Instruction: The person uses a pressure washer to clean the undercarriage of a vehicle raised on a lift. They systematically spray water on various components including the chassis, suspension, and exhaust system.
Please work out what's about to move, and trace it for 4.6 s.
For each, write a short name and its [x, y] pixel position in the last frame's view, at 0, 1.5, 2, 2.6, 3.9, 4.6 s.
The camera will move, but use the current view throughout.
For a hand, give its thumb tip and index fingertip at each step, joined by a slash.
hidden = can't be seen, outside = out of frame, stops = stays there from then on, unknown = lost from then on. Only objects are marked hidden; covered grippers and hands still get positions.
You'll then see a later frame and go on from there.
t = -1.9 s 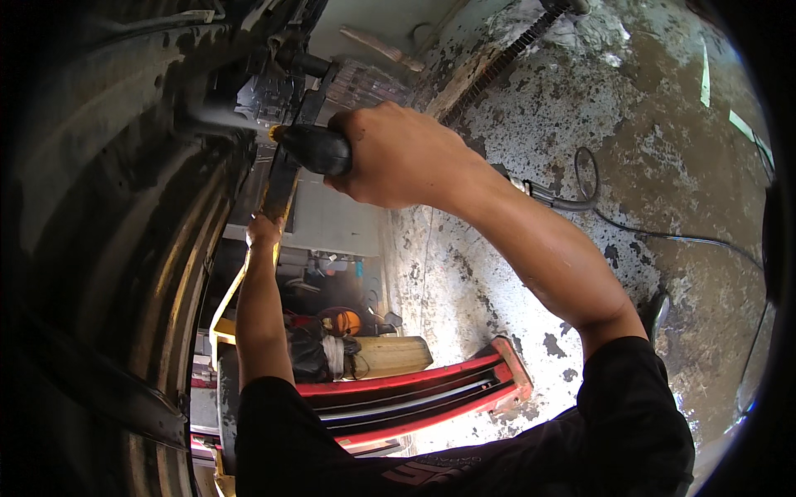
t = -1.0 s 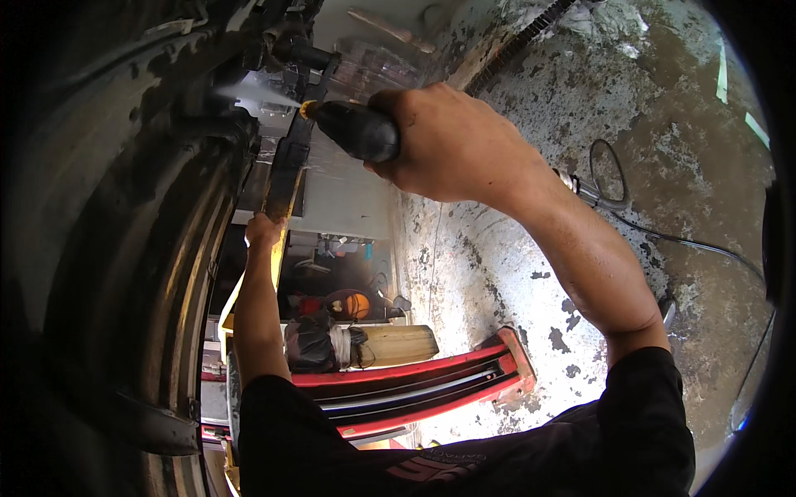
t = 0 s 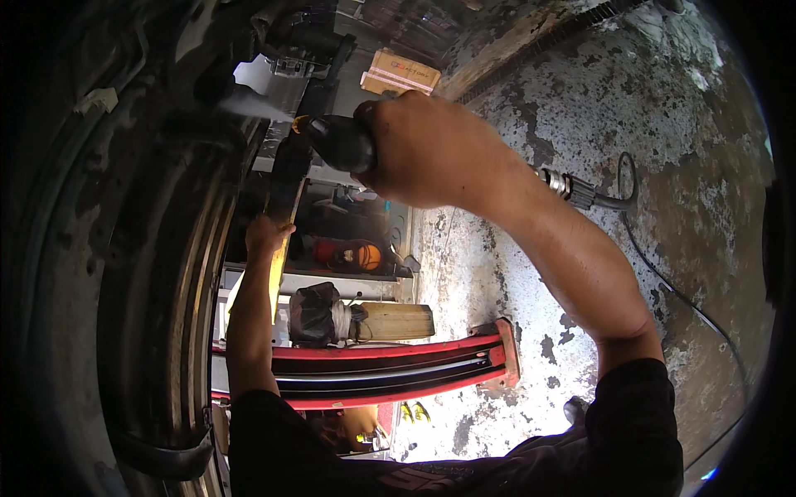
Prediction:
black pressure washer spray gun with yellow nozzle: [340, 142] [415, 21] [466, 63] [436, 205] [354, 342] [391, 405]
left hand: [294, 231]/[267, 226] [303, 192]/[270, 178] [314, 188]/[271, 177] [290, 206]/[279, 195] [321, 242]/[288, 222] [288, 231]/[261, 214]
right hand: [386, 166]/[385, 146] [414, 53]/[421, 36] [490, 105]/[486, 76] [478, 244]/[468, 196] [390, 375]/[391, 346] [426, 433]/[409, 394]

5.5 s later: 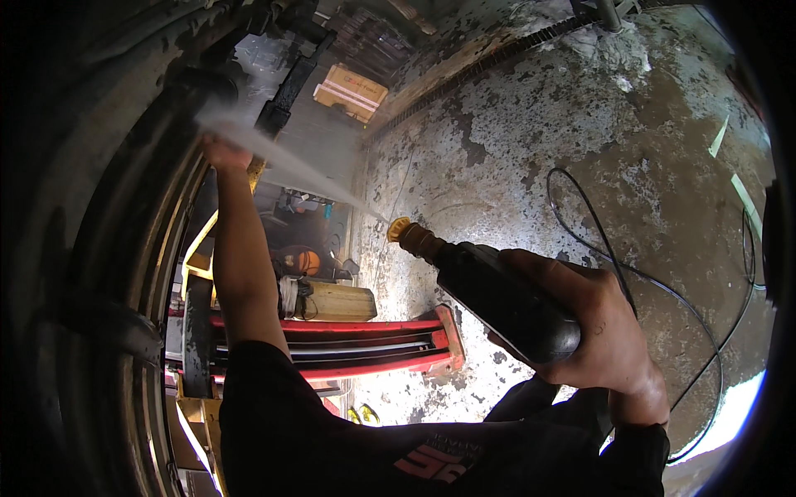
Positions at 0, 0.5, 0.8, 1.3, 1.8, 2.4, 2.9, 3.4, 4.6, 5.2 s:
black pressure washer spray gun with yellow nozzle: [500, 298] [518, 292] [546, 290] [592, 348] [643, 285] [688, 190] [297, 91] [299, 51] [241, 97] [258, 69]
left hand: [204, 129]/[220, 112] [282, 191]/[286, 200] [368, 286]/[348, 269] [352, 325]/[334, 311] [149, 319]/[107, 335] [133, 309]/[104, 328] [127, 315]/[101, 317] [135, 319]/[108, 337] [118, 333]/[108, 318] [128, 347]/[120, 341]
right hand: [522, 350]/[512, 263] [530, 335]/[530, 243] [551, 339]/[551, 247] [572, 409]/[595, 306] [599, 375]/[592, 240] [674, 271]/[635, 164] [342, 153]/[337, 124] [313, 94]/[328, 80] [249, 130]/[247, 120] [273, 86]/[275, 80]

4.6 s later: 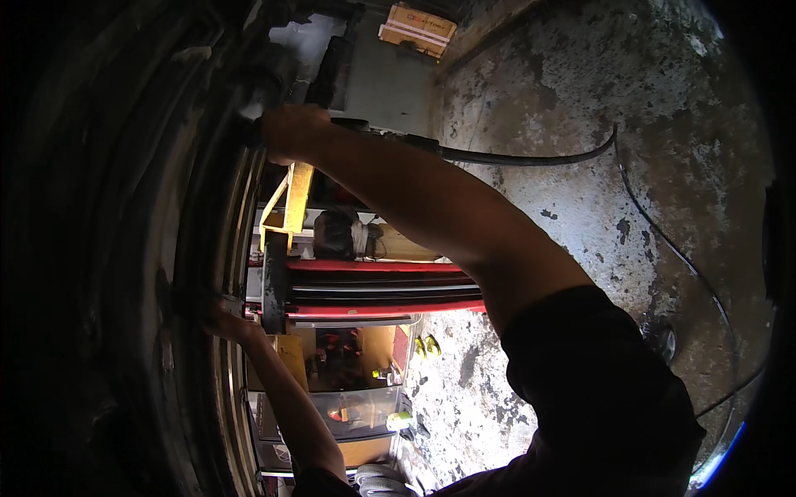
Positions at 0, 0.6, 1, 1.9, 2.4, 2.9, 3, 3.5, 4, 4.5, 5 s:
black pressure washer spray gun with yellow nozzle: [269, 124] [279, 89] [302, 67] [446, 154] [482, 181] [478, 281] [518, 292] [467, 367] [449, 364] [464, 363] [467, 306]
left hand: [207, 304]/[199, 293] [216, 310]/[209, 306] [215, 310]/[209, 310] [213, 296]/[214, 292] [201, 288]/[208, 285] [214, 273]/[208, 268] [209, 275]/[205, 272] [201, 271]/[202, 277] [208, 266]/[197, 274] [205, 271]/[194, 274] [200, 286]/[189, 282]
right hand: [282, 153]/[280, 140] [296, 104]/[299, 91] [328, 94]/[331, 82] [475, 186]/[449, 122] [514, 215]/[490, 151] [537, 302]/[522, 232] [539, 326]/[527, 263] [486, 389]/[481, 336] [466, 385]/[461, 348] [479, 382]/[474, 342] [482, 324]/[477, 288]

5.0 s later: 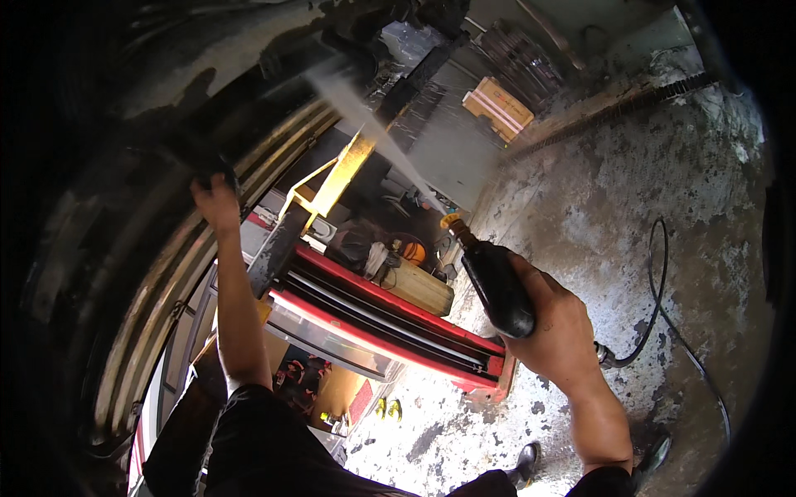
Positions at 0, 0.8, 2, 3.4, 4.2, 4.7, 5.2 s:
black pressure washer spray gun with yellow nozzle: [496, 285] [446, 281] [474, 391] [440, 227] [470, 443] [461, 485] [444, 486]
left hand: [213, 173]/[205, 168] [210, 169]/[197, 162] [349, 159]/[356, 147] [341, 165]/[329, 154] [319, 171]/[292, 149] [301, 171]/[287, 166] [325, 237]/[308, 220]
right hand: [506, 317]/[515, 262] [451, 298]/[462, 261] [464, 405]/[488, 379] [432, 248]/[454, 238] [452, 449]/[479, 434] [443, 488]/[468, 476] [424, 489]/[455, 476]

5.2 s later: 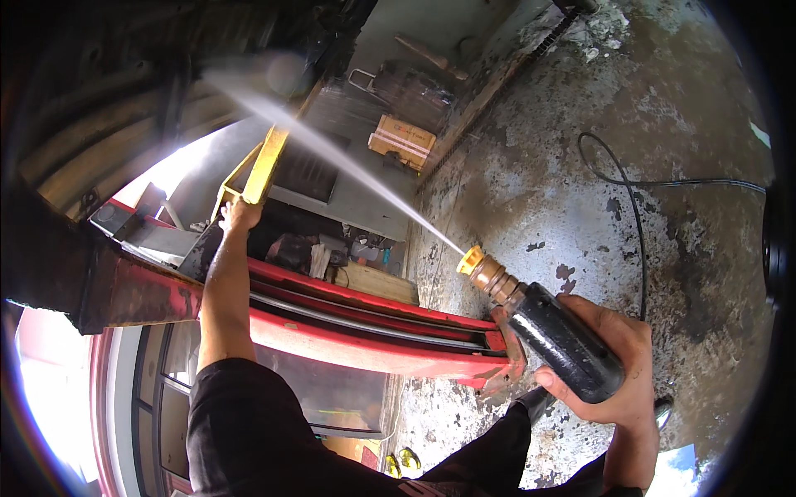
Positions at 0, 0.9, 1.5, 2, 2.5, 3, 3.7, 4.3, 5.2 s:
black pressure washer spray gun with yellow nozzle: [561, 340] [408, 299] [350, 220] [278, 181] [227, 158] [196, 115] [415, 71] [375, 163] [295, 189]
left hand: [257, 208]/[237, 199] [167, 320]/[172, 319] [169, 293]/[145, 296] [168, 293]/[145, 296] [171, 294]/[149, 295] [173, 297]/[150, 296] [168, 300]/[152, 296] [171, 291]/[145, 294] [171, 292]/[144, 296]
right hand: [534, 382]/[561, 308] [399, 334]/[420, 299] [345, 249]/[361, 213] [305, 212]/[297, 158] [267, 183]/[261, 142] [218, 139]/[243, 122] [405, 21]/[402, 44] [380, 142]/[363, 154] [289, 224]/[308, 187]

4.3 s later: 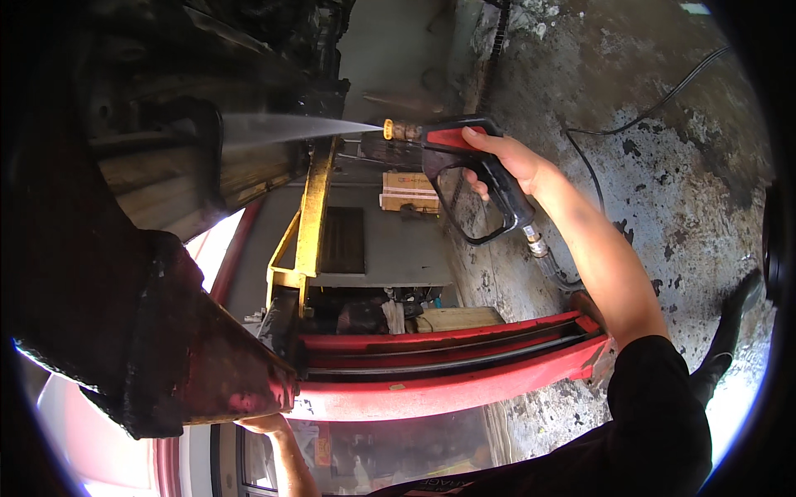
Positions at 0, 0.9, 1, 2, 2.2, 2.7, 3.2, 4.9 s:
black pressure washer spray gun with yellow nozzle: [466, 152] [439, 160] [437, 159] [405, 110] [385, 107] [386, 138] [424, 179] [451, 206]
left hand: [254, 380]/[220, 390] [254, 382]/[219, 395] [252, 382]/[218, 393] [246, 381]/[215, 391] [249, 386]/[216, 404] [248, 394]/[218, 405] [247, 394]/[220, 405] [232, 394]/[211, 386]
right hand: [467, 128]/[449, 150] [447, 197]/[449, 159] [444, 201]/[449, 160] [399, 148]/[421, 135] [381, 141]/[412, 126] [388, 162]/[412, 144] [431, 205]/[439, 182] [459, 229]/[453, 194]

